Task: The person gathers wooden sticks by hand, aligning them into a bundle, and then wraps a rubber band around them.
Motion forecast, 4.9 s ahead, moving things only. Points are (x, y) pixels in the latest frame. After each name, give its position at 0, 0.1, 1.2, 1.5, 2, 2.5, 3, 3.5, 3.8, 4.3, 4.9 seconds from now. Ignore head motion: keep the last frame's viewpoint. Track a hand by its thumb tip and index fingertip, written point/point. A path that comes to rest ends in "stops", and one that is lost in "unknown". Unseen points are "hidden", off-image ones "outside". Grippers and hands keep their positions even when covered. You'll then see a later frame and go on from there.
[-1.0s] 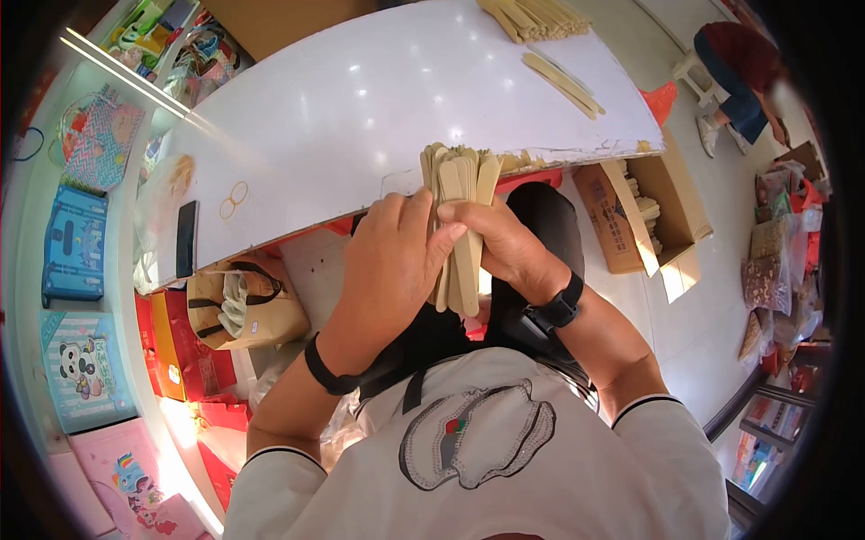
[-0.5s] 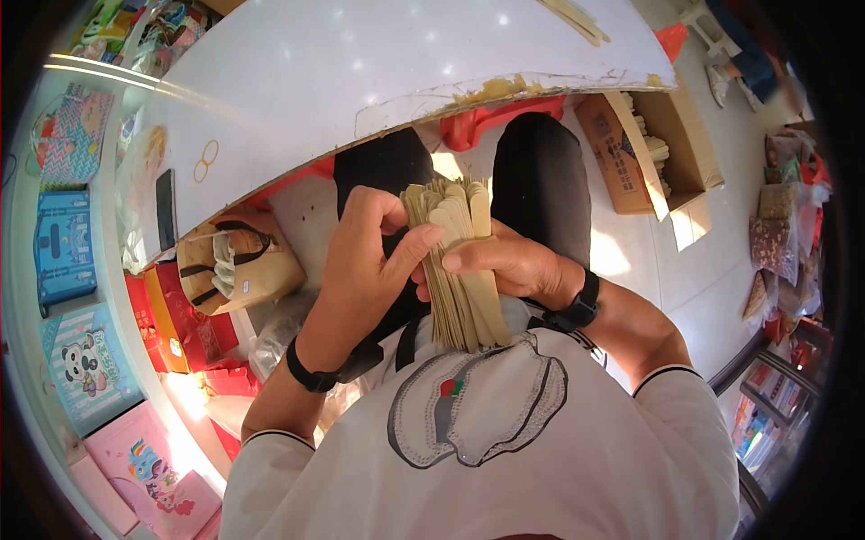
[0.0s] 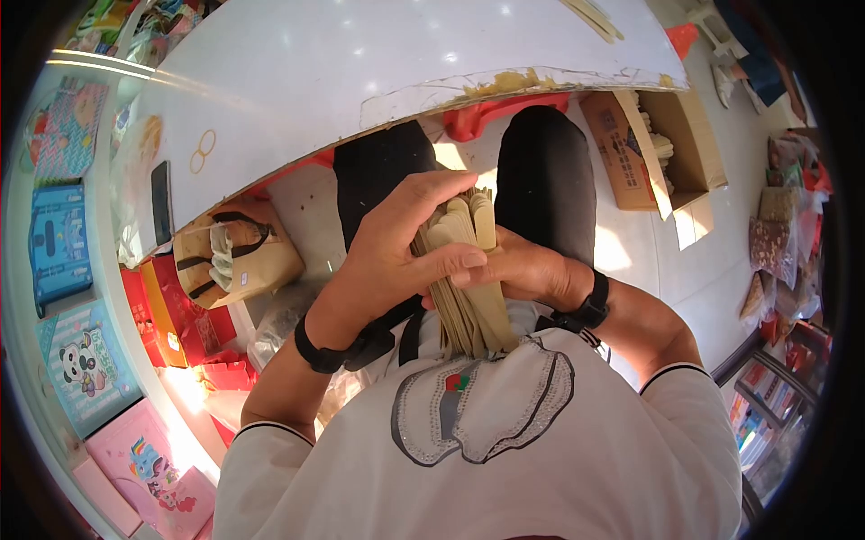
bundle of wooden sticks: (464, 270) (464, 273) (368, 158) (346, 150) (315, 109) (332, 83) (351, 70) (343, 81) (325, 81) (357, 108) (354, 113)
thin tan rubber band: (207, 142) (207, 142) (207, 142) (207, 142) (207, 142) (207, 142) (207, 142) (207, 142) (207, 142) (207, 142) (194, 108)
left hand: (481, 265)/(467, 177) (476, 253)/(472, 188) (373, 60)/(371, 56) (333, 46)/(342, 39) (286, 123)/(284, 88) (309, 96)/(281, 72) (356, 109)/(325, 80) (329, 124)/(321, 111) (261, 149)/(261, 138) (194, 156)/(194, 152) (195, 118)/(198, 123)
right hand: (455, 273)/(418, 248) (460, 281)/(417, 254) (348, 119)/(322, 141) (329, 109)/(308, 130) (304, 76)/(290, 89) (318, 52)/(302, 67) (336, 36)/(317, 52) (315, 70)/(311, 70) (291, 100)/(294, 62) (331, 89)/(324, 95) (326, 99)/(313, 94)

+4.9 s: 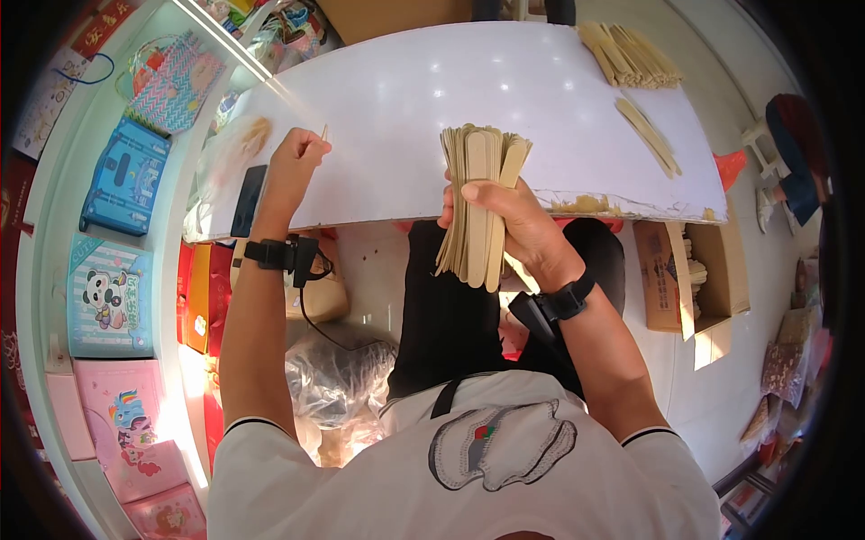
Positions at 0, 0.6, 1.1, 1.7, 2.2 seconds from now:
bundle of wooden sticks: (480, 202) (493, 216) (520, 234) (492, 271) (509, 266)
thin tan rubber band: (324, 134) (446, 172) (437, 180) (458, 217) hidden
left hand: (324, 144)/(323, 149) (439, 168)/(441, 180) (377, 176)/(403, 164) (465, 247)/(488, 198) (490, 277)/(515, 242)
right hand: (468, 186)/(448, 173) (489, 196)/(456, 186) (529, 225)/(478, 213) (481, 295)/(461, 269) (478, 271)/(459, 248)

